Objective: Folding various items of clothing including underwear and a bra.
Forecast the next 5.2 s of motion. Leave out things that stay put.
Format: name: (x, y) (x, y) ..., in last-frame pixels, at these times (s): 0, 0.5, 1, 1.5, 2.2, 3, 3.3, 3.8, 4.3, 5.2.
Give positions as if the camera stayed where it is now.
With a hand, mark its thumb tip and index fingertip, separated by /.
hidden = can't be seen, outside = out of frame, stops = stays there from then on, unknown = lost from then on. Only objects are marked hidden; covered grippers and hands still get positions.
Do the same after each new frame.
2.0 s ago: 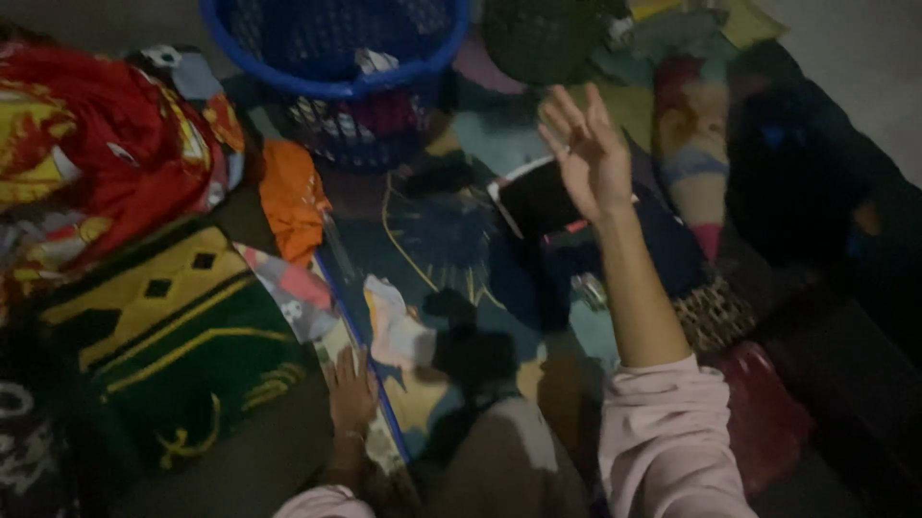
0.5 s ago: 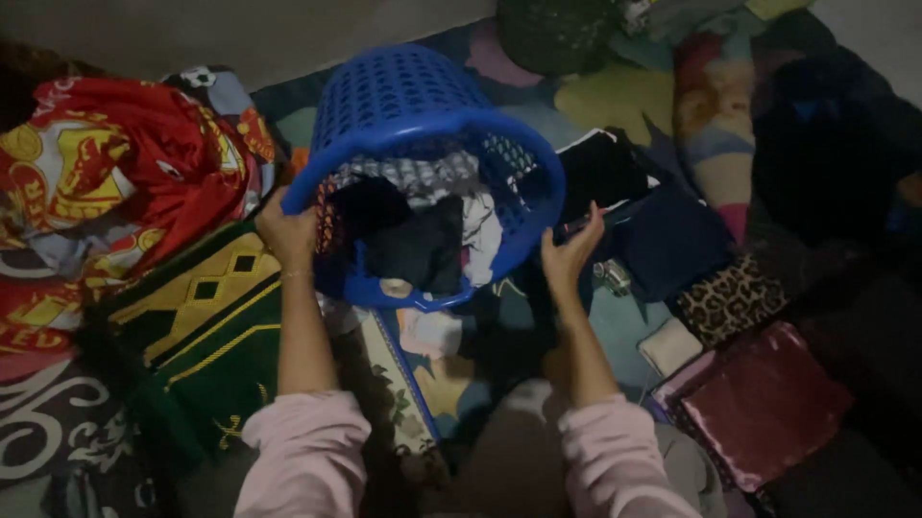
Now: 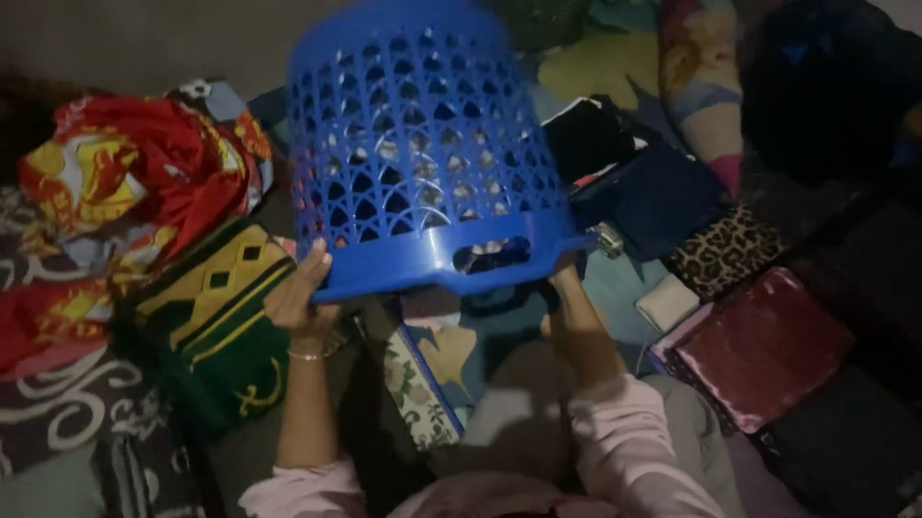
blue plastic laundry basket: (425, 158) (442, 180) (377, 150) (349, 92) (367, 152) stops
pink-red bra: hidden hidden (460, 249) (460, 249) (466, 236) (581, 340) (615, 371) (541, 432) (541, 441) (602, 390)
bunch of pale blue, white and green clothes: (429, 194) (469, 297) (447, 332) stops
left hand: (331, 267)/(327, 253) (296, 265)/(301, 252) (267, 204)/(270, 205) (348, 140)/(355, 127) (454, 227)/(440, 203) (559, 368)/(535, 262) (538, 386)/(545, 375) (547, 374)/(557, 359) (549, 377)/(551, 325) (534, 368)/(534, 348)
right hand: (547, 234)/(553, 222) (569, 176)/(614, 151) (525, 307)/(563, 252) (602, 425)/(599, 398) (584, 413)/(585, 394) (619, 330)/(632, 291) (688, 320)/(687, 304) (564, 399)/(548, 377) (562, 427)/(559, 381) (668, 370)/(668, 331)

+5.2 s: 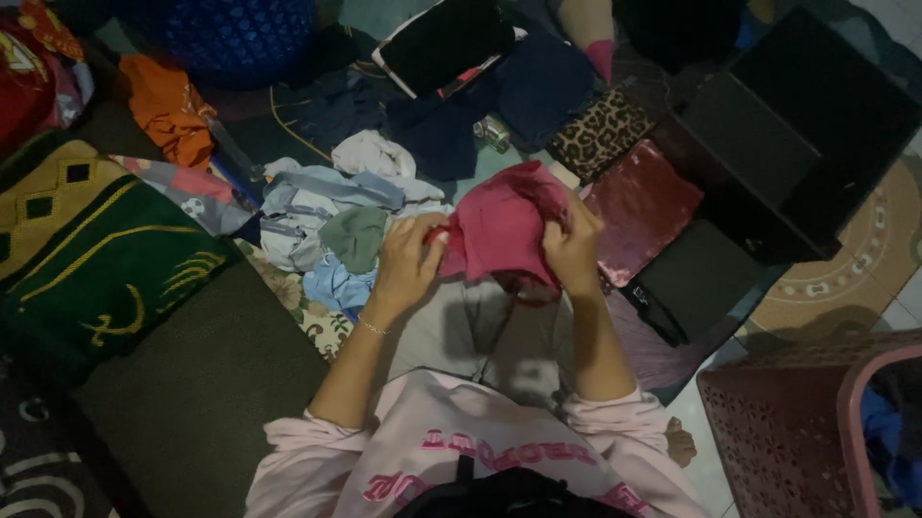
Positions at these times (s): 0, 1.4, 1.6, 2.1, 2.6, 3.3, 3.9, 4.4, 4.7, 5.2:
pink-red bra: (504, 230) (551, 211) (530, 211) (494, 230) (520, 226) (485, 269) (471, 264) (470, 234) (435, 223) (486, 285)
left hand: (443, 237)/(441, 219) (451, 263)/(448, 259) (424, 238)/(424, 217) (419, 229)/(398, 194) (430, 268)/(421, 250) (473, 244)/(476, 229) (470, 265)/(470, 225) (457, 243)/(456, 211) (421, 220)/(415, 199) (452, 285)/(471, 261)
right hand: (560, 218)/(557, 181) (632, 186)/(638, 163) (618, 197)/(626, 164) (570, 237)/(575, 199) (597, 231)/(607, 194) (523, 253)/(502, 214) (500, 270)/(469, 254) (463, 280)/(489, 233) (460, 320)/(454, 316) (535, 274)/(509, 260)

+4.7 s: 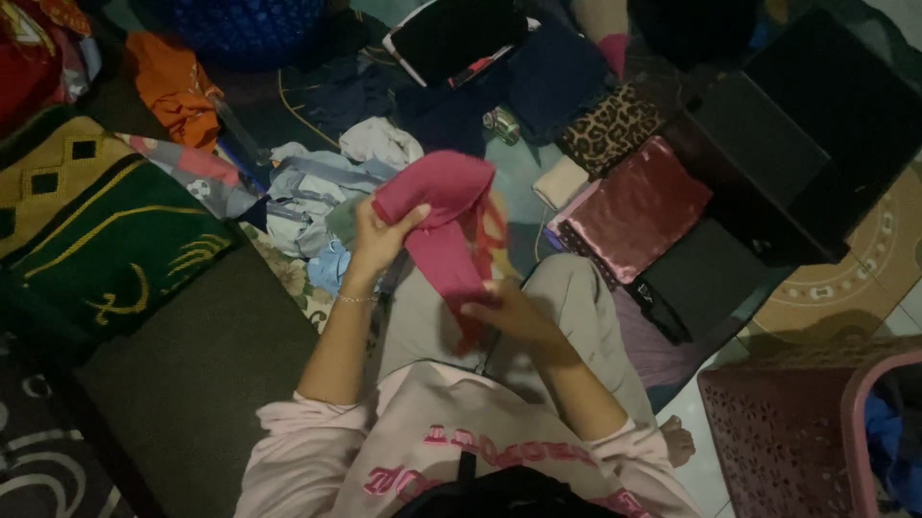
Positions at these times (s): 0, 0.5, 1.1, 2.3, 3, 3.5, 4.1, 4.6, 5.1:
pink-red bra: (439, 213) (491, 277) (485, 289) (447, 259) (458, 303) (441, 279) (411, 240) (435, 257) (427, 259)
left hand: (425, 210)/(419, 189) (456, 277)/(477, 253) (445, 302)/(464, 277) (438, 258)/(418, 236) (435, 305)/(432, 271) (414, 274)/(408, 244) (377, 247)/(380, 232) (433, 283)/(432, 250) (430, 274)/(414, 248)
right hand: (464, 312)/(457, 308) (543, 267)/(516, 252) (511, 256)/(490, 247) (480, 304)/(501, 304) (529, 269)/(536, 259) (455, 267)/(445, 272) (442, 258)/(426, 246) (454, 275)/(447, 261) (450, 273)/(453, 262)

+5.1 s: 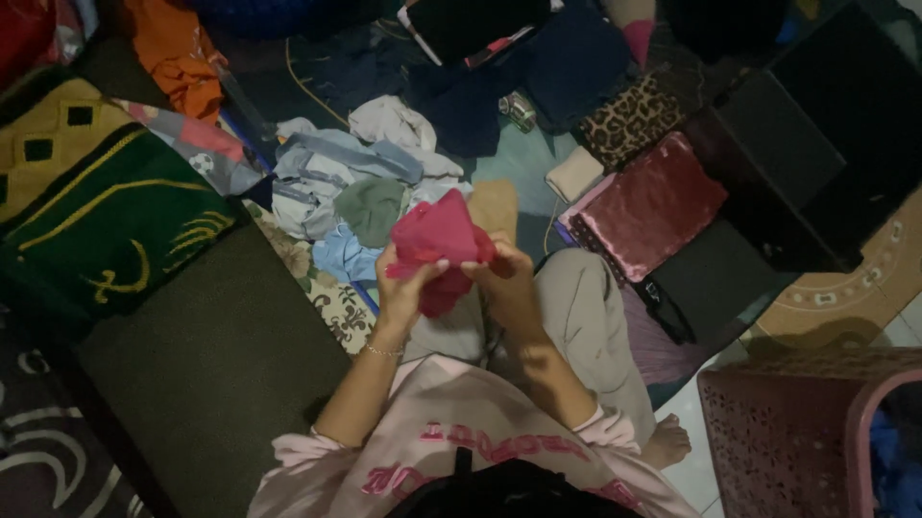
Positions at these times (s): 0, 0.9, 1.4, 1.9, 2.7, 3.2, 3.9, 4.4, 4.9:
pink-red bra: (439, 248) (423, 241) (444, 234) (474, 251) (468, 249) (476, 272) (470, 275) (482, 303) (472, 242)
left hand: (442, 263)/(427, 236) (427, 250)/(390, 220) (452, 253)/(422, 218) (461, 279)/(457, 251) (450, 268)/(434, 230) (453, 286)/(447, 234) (436, 283)/(458, 258) (456, 305)/(463, 260) (437, 244)/(438, 222)
right hand: (463, 263)/(466, 252) (449, 295)/(457, 254) (469, 296)/(492, 254) (505, 256)/(507, 245) (498, 272)/(503, 261) (573, 229)/(555, 232) (480, 257)/(482, 244) (479, 250)/(475, 249) (464, 289)/(457, 263)

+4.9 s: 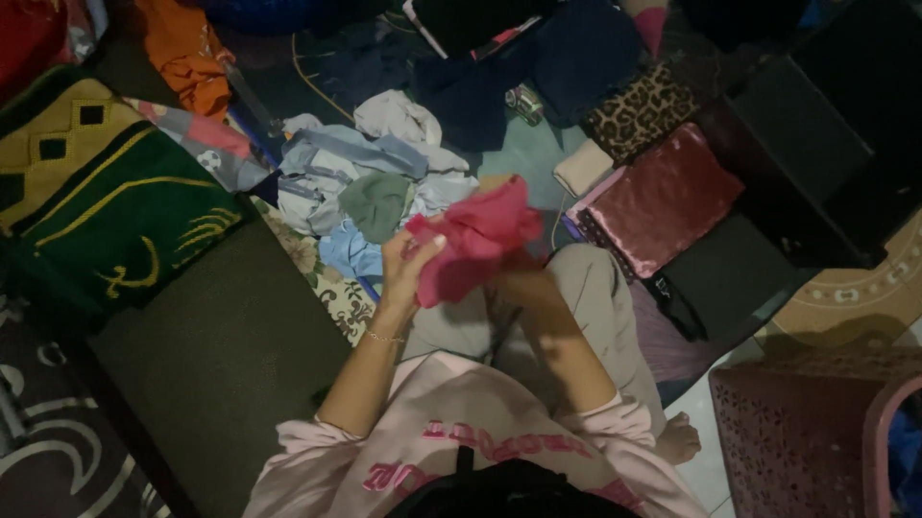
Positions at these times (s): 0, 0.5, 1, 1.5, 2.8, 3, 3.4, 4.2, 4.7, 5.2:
pink-red bra: (475, 240) (469, 222) (473, 221) (483, 230) (491, 219) (490, 235) (483, 277) (513, 271) (472, 274) (457, 269)
left hand: (441, 242)/(441, 220) (445, 230)/(441, 232) (471, 256)/(454, 237) (474, 288)/(478, 212) (446, 243)/(459, 231) (437, 240)/(459, 232) (428, 238)/(436, 235) (455, 296)/(444, 264) (427, 258)/(407, 224) (418, 281)/(407, 264)
right hand: (467, 287)/(461, 261) (474, 258)/(477, 253) (472, 257)/(476, 242) (515, 229)/(491, 214) (492, 262)/(521, 202) (511, 242)/(527, 206) (503, 272)/(500, 229) (589, 243)/(584, 222) (547, 257)/(552, 237) (511, 246)/(523, 249)

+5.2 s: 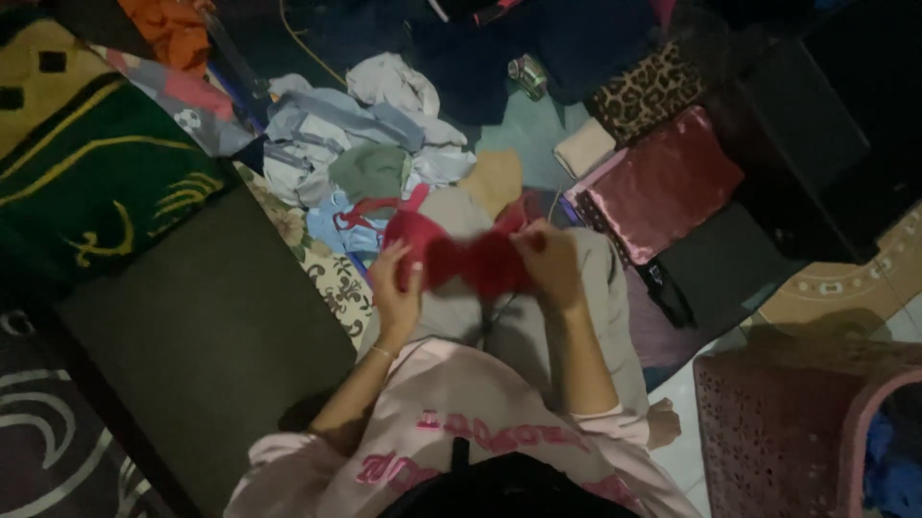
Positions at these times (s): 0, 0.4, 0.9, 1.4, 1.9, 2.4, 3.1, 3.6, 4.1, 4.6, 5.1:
pink-red bra: (458, 253) (417, 249) (395, 261) (384, 253) (381, 252) (412, 255) (463, 285) (463, 288) (462, 284) stops
left hand: (417, 264)/(407, 246) (379, 287)/(385, 282) (370, 292)/(368, 275) (360, 285)/(359, 280) (362, 279)/(341, 262) (281, 250)/(274, 264) (288, 277)/(277, 274) (276, 273)/(278, 273) (332, 258)/(325, 240) (466, 309)/(477, 279) (368, 267)/(351, 257)
right hand: (515, 231)/(527, 234) (377, 277)/(382, 267) (407, 298)/(383, 262) (391, 250)/(408, 211) (390, 256)/(411, 220) (565, 238)/(580, 245) (642, 336)/(643, 329) (631, 353)/(638, 338) (632, 349)/(628, 318) (538, 297)/(537, 290) (547, 275)/(556, 256)

